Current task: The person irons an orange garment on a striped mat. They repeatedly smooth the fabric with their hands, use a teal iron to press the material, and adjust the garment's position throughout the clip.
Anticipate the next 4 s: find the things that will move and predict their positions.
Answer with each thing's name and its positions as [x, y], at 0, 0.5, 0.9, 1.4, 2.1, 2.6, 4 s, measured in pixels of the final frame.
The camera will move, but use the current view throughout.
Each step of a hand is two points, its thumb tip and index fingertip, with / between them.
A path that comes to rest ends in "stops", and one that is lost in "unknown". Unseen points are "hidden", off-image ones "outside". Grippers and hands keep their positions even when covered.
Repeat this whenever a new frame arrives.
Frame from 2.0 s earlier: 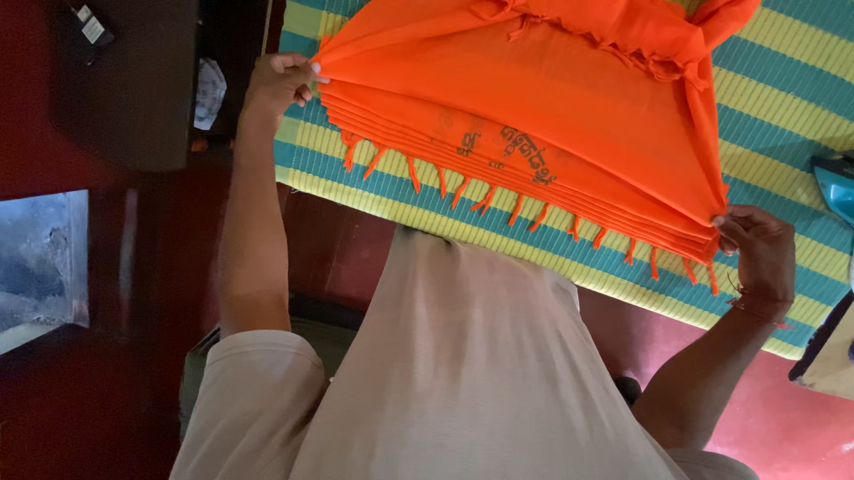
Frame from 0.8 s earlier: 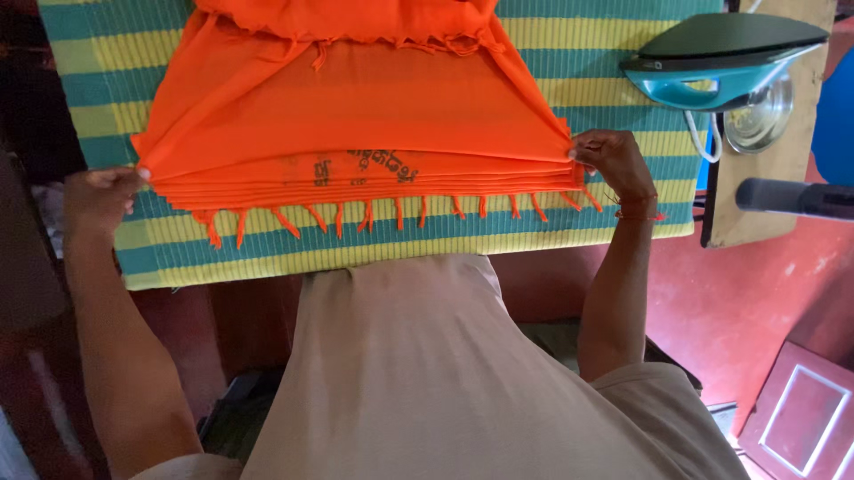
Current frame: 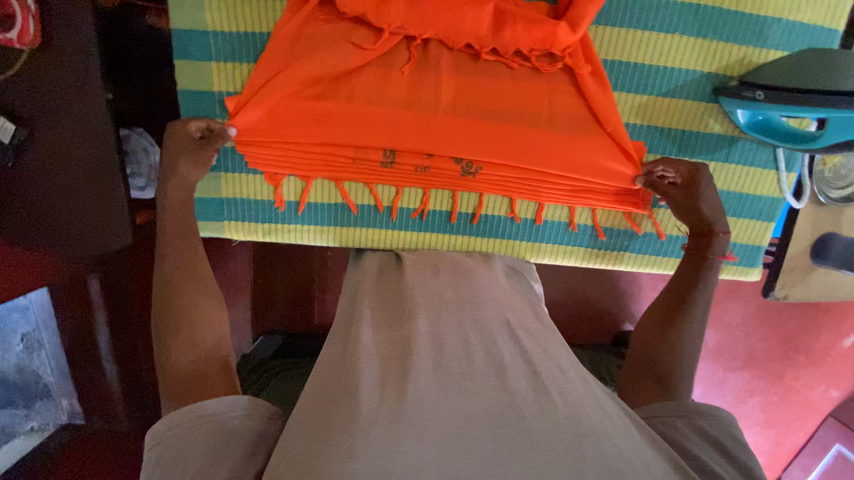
left hand: [235, 129]/[231, 132] [301, 129]/[294, 122] [396, 157]/[398, 147] [394, 158]/[394, 153] [365, 156]/[370, 139] [358, 158]/[361, 150] [443, 163]/[448, 147]
right hand: [643, 181]/[642, 175] [618, 165]/[618, 162] [489, 163]/[488, 161] [489, 165]/[488, 163] [512, 164]/[511, 162] [516, 166]/[516, 166] [555, 176]/[558, 168]

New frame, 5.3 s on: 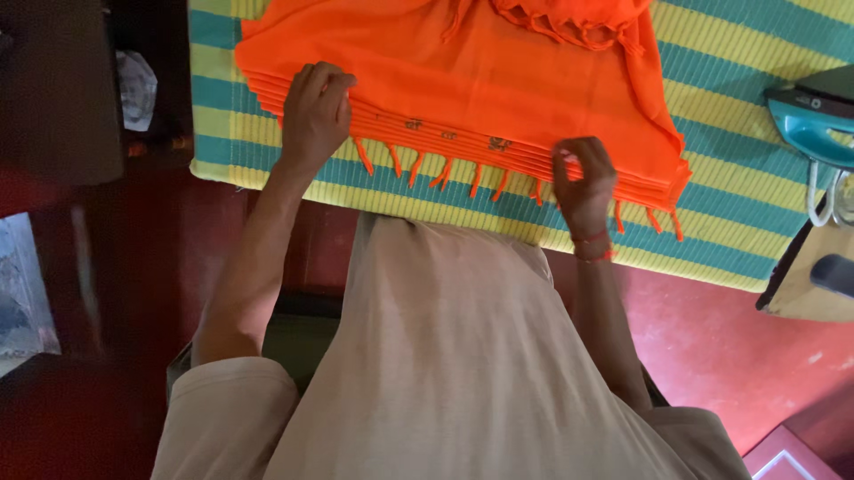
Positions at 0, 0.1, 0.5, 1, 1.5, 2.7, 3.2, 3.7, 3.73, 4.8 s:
orange fringed cloth: [464, 77] [463, 77] [466, 73] [457, 87] [457, 75] [453, 70] [472, 64] [496, 53] [496, 53] [492, 74]
left hand: [345, 92]/[348, 80] [338, 101]/[345, 87] [341, 90]/[337, 83] [243, 63]/[234, 49] [225, 22]/[234, 38] [309, 25]/[304, 3] [269, 37]/[253, 42] [403, 82]/[392, 38] [403, 82]/[393, 39] [615, 211]/[663, 173]
right hand: [558, 153]/[560, 148] [517, 143]/[521, 135] [482, 132]/[481, 128] [417, 126]/[417, 115] [362, 110]/[357, 100] [362, 114]/[357, 100] [377, 115]/[371, 94] [559, 112]/[564, 102] [577, 118]/[582, 111] [720, 153]/[725, 155]

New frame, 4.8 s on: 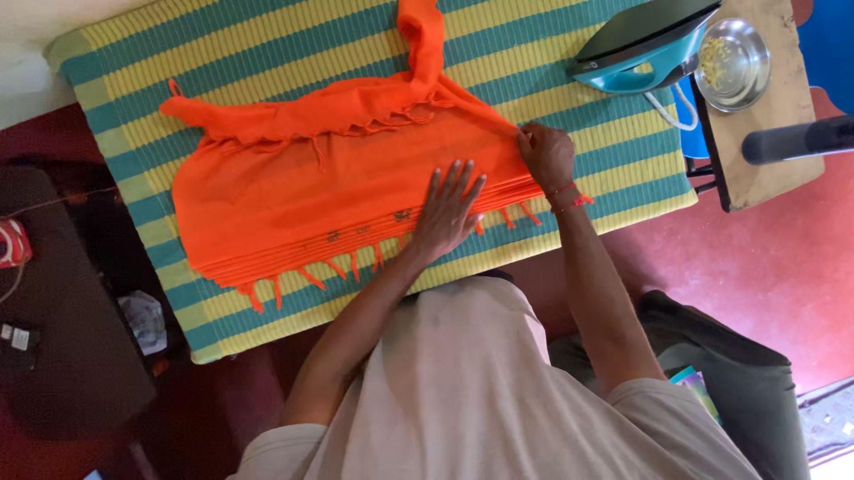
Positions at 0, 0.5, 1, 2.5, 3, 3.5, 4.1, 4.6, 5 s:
orange fringed cloth: [347, 173] [357, 166] [316, 186] stops
teal iron: [645, 53] [645, 53] [645, 53] [568, 18] [486, 135] [455, 164] [447, 167] [444, 171] [439, 171]
left hand: [477, 218]/[482, 174] [495, 180]/[493, 157] [539, 165]/[536, 125] [413, 227]/[371, 197] [409, 226]/[364, 200] [404, 227]/[361, 207] [341, 215]/[325, 210] [331, 221]/[304, 206] [328, 219]/[294, 206]
right hand: [519, 133]/[525, 131] [556, 144]/[560, 144] [636, 139]/[634, 139] [560, 65]/[572, 40] [472, 158]/[463, 129] [448, 184]/[426, 159] [435, 186]/[415, 161] [440, 189]/[418, 167] [431, 190]/[411, 164]

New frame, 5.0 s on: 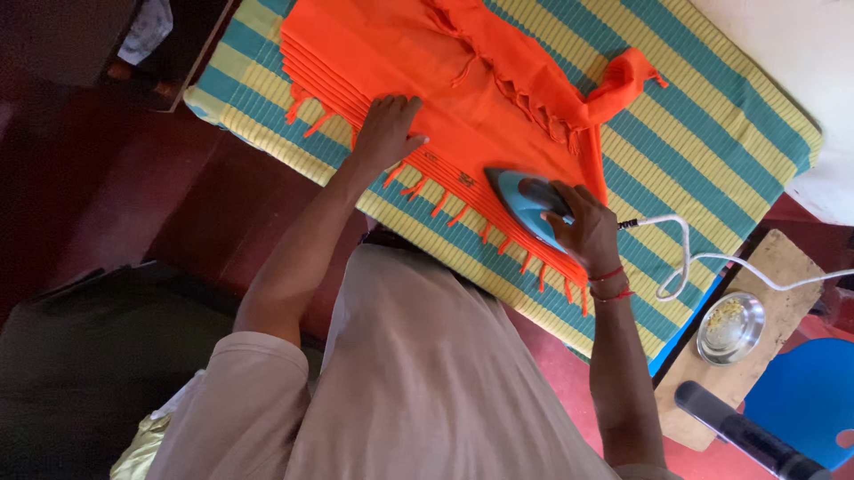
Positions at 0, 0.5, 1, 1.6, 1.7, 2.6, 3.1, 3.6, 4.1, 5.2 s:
teal iron: [534, 207] [518, 194] [491, 183] [483, 155] [479, 148] [412, 114] [377, 105] [359, 90] [348, 68] [470, 128]
left hand: [425, 139]/[419, 99] [424, 152]/[415, 104] [414, 130]/[397, 119] [383, 97]/[386, 58] [379, 93]/[380, 52] [322, 58]/[323, 37] [320, 63]/[318, 39] [297, 60]/[301, 35] [291, 41]/[291, 34] [317, 41]/[322, 25]
right hand: [541, 217]/[554, 185] [528, 209]/[533, 174] [505, 198]/[509, 163] [494, 170]/[505, 134] [490, 162]/[504, 126] [428, 133]/[435, 90] [395, 125]/[397, 80] [375, 104]/[377, 59] [361, 91]/[367, 44] [474, 145]/[494, 108]

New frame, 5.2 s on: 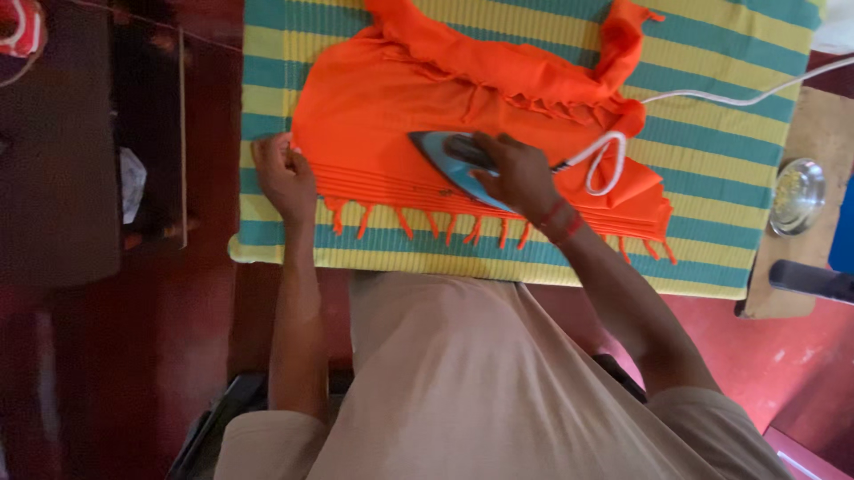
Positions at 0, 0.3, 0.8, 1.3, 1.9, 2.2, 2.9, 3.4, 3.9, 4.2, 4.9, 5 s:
orange fringed cloth: [474, 127] [474, 127] [474, 127] [474, 127] [474, 127] [474, 127] [436, 140] [440, 141] [417, 140] [415, 132] [360, 134] [360, 134]
teal iron: [462, 164] [499, 180] [735, 247] outside [822, 188] [814, 198] stops
left hand: [291, 151]/[289, 136] [292, 150]/[291, 138] [300, 148]/[297, 140] [571, 220]/[576, 192] [579, 241]/[582, 192] [581, 244]/[585, 194] [580, 258]/[590, 209] [576, 257]/[592, 209] [575, 262]/[595, 215] [571, 262]/[591, 215] [580, 274]/[601, 227] [582, 288]/[604, 250]
right hand: [472, 175]/[475, 135] [514, 197]/[520, 159] [711, 257]/[741, 253] [819, 212]/outside [726, 204]/[756, 191] [715, 221]/[744, 220] [606, 181]/[615, 176] [626, 200]/[639, 182] [611, 223]/[634, 209] [624, 227]/[632, 221] [681, 217]/[736, 211] [681, 204]/[733, 197]

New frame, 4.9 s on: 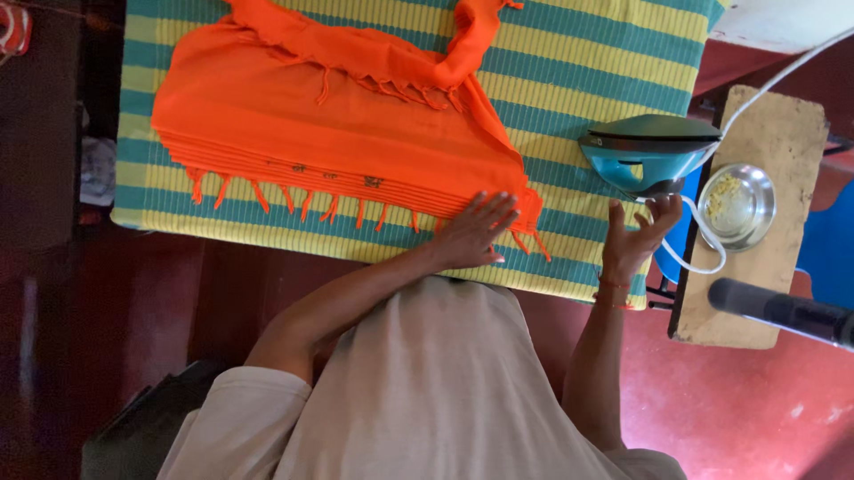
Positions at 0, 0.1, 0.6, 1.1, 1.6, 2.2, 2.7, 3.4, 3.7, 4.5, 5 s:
teal iron: [646, 153] [646, 153] [529, 152] [341, 175] [388, 200] [417, 205] [417, 217] [400, 215] [364, 215] [286, 186] [252, 167]
left hand: [501, 262]/[518, 211] [501, 275]/[520, 235] [332, 207]/[331, 191] [327, 201]/[319, 150] [321, 208]/[316, 159] [319, 207]/[313, 157] [330, 207]/[319, 153] [310, 194]/[304, 151] [285, 198]/[279, 150] [264, 199]/[257, 147] [209, 170]/[197, 121]
right hand: [615, 204]/[674, 197] [611, 189]/[666, 180] [543, 182]/[575, 174] [362, 207]/[376, 167] [412, 220]/[441, 189] [440, 220]/[460, 186] [444, 225]/[457, 187] [420, 223]/[426, 181] [395, 226]/[395, 183] [329, 204]/[325, 160] [302, 187]/[301, 142]

